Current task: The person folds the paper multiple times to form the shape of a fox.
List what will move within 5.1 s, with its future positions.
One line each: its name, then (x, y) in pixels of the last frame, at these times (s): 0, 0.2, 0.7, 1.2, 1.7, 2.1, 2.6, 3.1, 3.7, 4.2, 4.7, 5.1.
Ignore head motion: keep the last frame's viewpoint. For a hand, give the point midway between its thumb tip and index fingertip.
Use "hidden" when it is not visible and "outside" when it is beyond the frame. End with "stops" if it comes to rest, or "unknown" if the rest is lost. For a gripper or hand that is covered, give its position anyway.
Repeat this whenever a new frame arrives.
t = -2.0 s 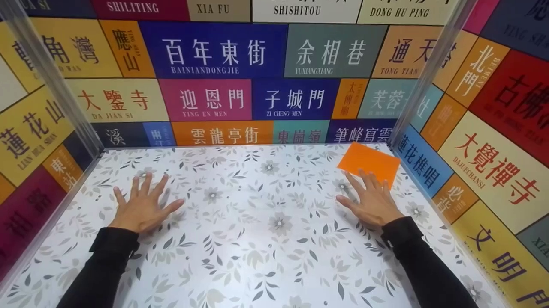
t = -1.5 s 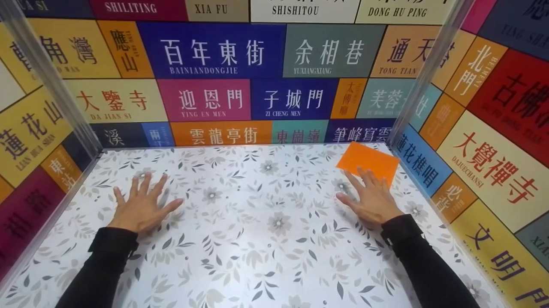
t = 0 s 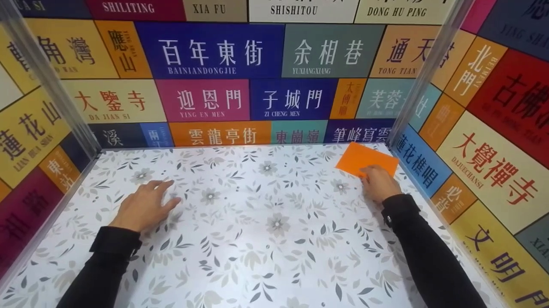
orange square paper: (367, 163) (367, 162) (367, 162) (366, 162) (359, 165) (347, 169) (331, 173) (313, 180) (289, 191) (272, 199) (261, 206) (256, 210)
left hand: (184, 186) (183, 190) (181, 193) (182, 194) (184, 193) (186, 193) (188, 193) (191, 192) (205, 190) (226, 190) (243, 194) (249, 199)
right hand: (365, 171) (368, 172) (372, 174) (370, 175) (364, 179) (353, 184) (339, 186) (324, 192) (302, 203) (288, 212) (278, 218) (273, 223)

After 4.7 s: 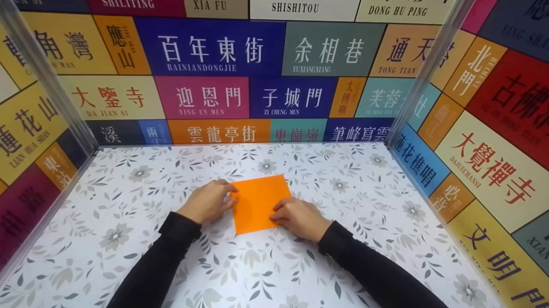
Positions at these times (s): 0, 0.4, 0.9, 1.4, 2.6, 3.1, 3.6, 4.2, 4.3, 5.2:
orange square paper: (261, 204) (256, 208) (256, 212) (255, 212) (259, 212) (263, 213) stops
left hand: (242, 192) (249, 197) (251, 201) (251, 200) (253, 203) (253, 206) (255, 207) (263, 209) (263, 210) (258, 213)
right hand: (278, 216) (272, 221) (270, 224) (271, 223) (284, 213) (287, 210) (290, 206) (288, 207) (288, 207) (285, 211)

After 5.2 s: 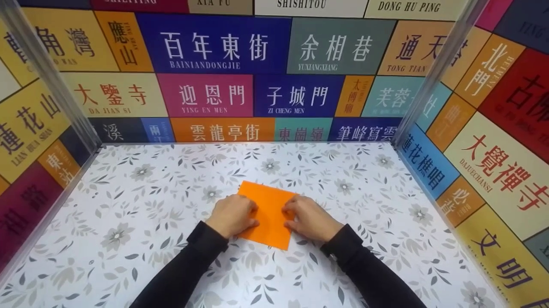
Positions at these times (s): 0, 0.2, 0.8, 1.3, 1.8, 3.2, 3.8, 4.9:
left hand: (261, 215) (262, 215) (253, 200) (249, 186) (249, 184) (258, 183) (262, 181) (266, 203)

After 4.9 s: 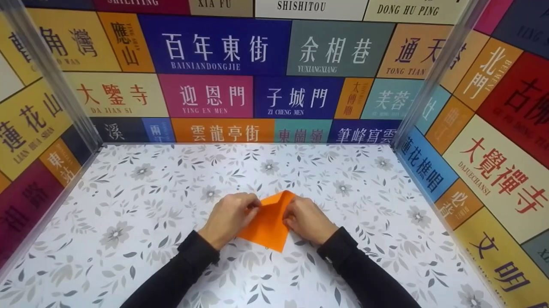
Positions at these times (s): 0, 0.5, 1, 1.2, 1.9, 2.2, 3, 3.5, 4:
left hand: (264, 203) (268, 209) (267, 214) (267, 214) (272, 225) (269, 233) stops

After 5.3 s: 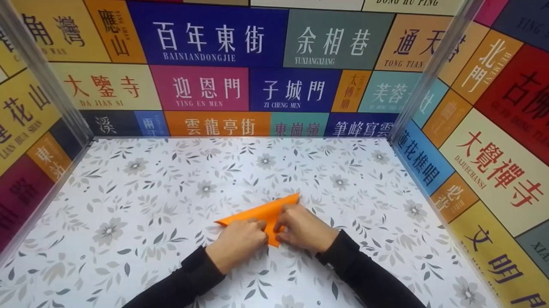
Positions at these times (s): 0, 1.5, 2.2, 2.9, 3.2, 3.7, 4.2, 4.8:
right hand: (281, 231) (281, 231) (282, 230) (285, 218) (285, 208) (278, 196) (270, 201) (264, 202)

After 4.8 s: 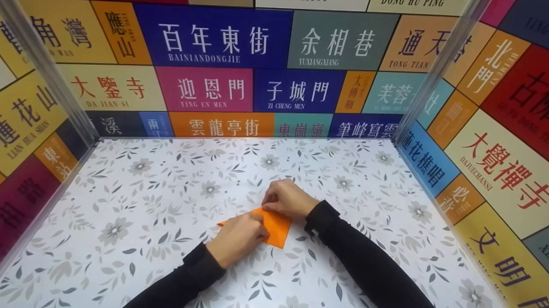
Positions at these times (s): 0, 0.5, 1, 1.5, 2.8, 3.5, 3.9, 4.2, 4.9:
right hand: (268, 203) (268, 203) (271, 201) (271, 200) (284, 195) (303, 189) (309, 187) (309, 187) (304, 185)

